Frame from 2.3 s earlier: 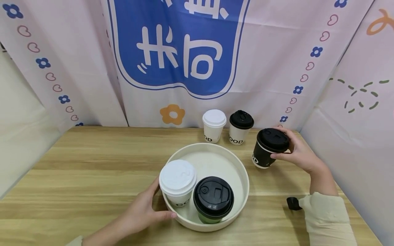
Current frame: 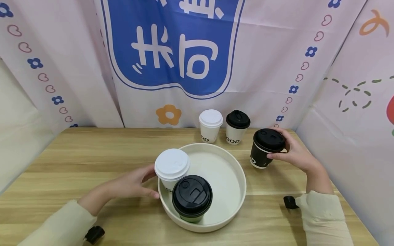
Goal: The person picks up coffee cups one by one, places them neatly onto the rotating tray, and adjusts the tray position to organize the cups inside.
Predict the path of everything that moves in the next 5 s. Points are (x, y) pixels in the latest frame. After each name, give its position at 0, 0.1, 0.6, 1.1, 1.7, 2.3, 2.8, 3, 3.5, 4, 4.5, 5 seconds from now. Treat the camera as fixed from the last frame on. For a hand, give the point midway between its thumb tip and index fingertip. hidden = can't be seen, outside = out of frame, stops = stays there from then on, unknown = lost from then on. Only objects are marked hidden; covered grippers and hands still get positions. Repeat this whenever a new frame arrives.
black cup with black lid: (266, 148) (266, 148) (265, 149) (265, 149) (265, 149) (267, 148) (268, 147) (268, 147) (267, 147) (265, 147) (257, 150) (246, 162)
left hand: (159, 178) (157, 179) (154, 186) (158, 192) (159, 187) (159, 181) stops
right hand: (262, 142) (262, 142) (261, 142) (260, 142) (262, 141) (264, 141) (265, 140) (265, 140) (263, 141) (260, 142) (253, 148) (244, 159)

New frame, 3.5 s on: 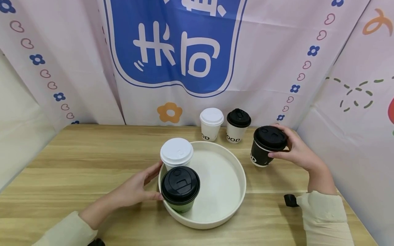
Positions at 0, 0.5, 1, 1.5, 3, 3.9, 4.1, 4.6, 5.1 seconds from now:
black cup with black lid: (267, 146) (265, 146) (258, 149) (247, 160) (223, 190) (220, 196) stops
right hand: (263, 140) (261, 141) (254, 146) (244, 158) (218, 185) (216, 191) (216, 192) (219, 190) (238, 173)

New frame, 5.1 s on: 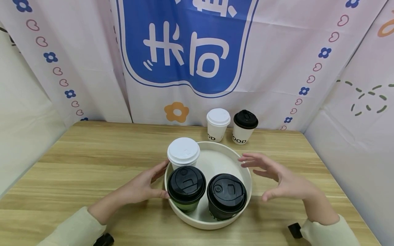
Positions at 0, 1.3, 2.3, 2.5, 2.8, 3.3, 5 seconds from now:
white cup with black lid: (244, 127) (244, 127) (244, 127) (244, 127) (244, 127) (243, 127) (252, 129)
right hand: (245, 175) (264, 138) (258, 127) (254, 126) (251, 124) (245, 122) (248, 124)

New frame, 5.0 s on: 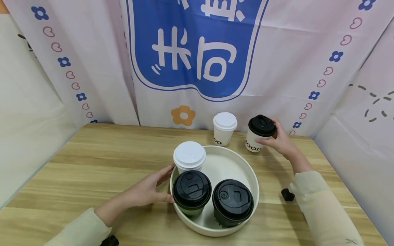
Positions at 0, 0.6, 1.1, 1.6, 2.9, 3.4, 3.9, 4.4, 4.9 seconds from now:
white cup with black lid: (259, 134) (275, 138) (281, 148) (281, 152) (274, 156) stops
right hand: (255, 128) (271, 134) (278, 144) (278, 148) (270, 151) stops

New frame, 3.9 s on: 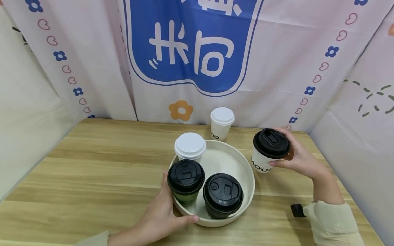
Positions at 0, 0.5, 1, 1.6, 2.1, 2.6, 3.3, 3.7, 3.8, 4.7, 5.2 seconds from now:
left hand: (179, 189) (180, 187) (180, 185) (178, 183) (176, 178) (174, 172) (165, 178) (168, 184) (169, 185) stops

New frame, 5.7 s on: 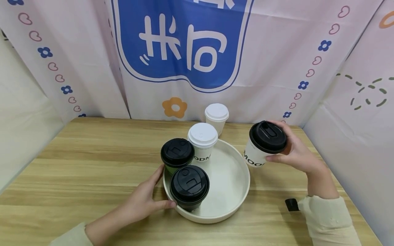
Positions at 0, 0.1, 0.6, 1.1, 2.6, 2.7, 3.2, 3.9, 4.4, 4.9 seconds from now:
white cup with black lid: (264, 144) (263, 144) (255, 149) (245, 157) (228, 186) stops
right hand: (261, 141) (260, 141) (254, 145) (243, 152) (225, 180) (225, 180) (224, 183) (234, 176) (256, 155) (260, 137)

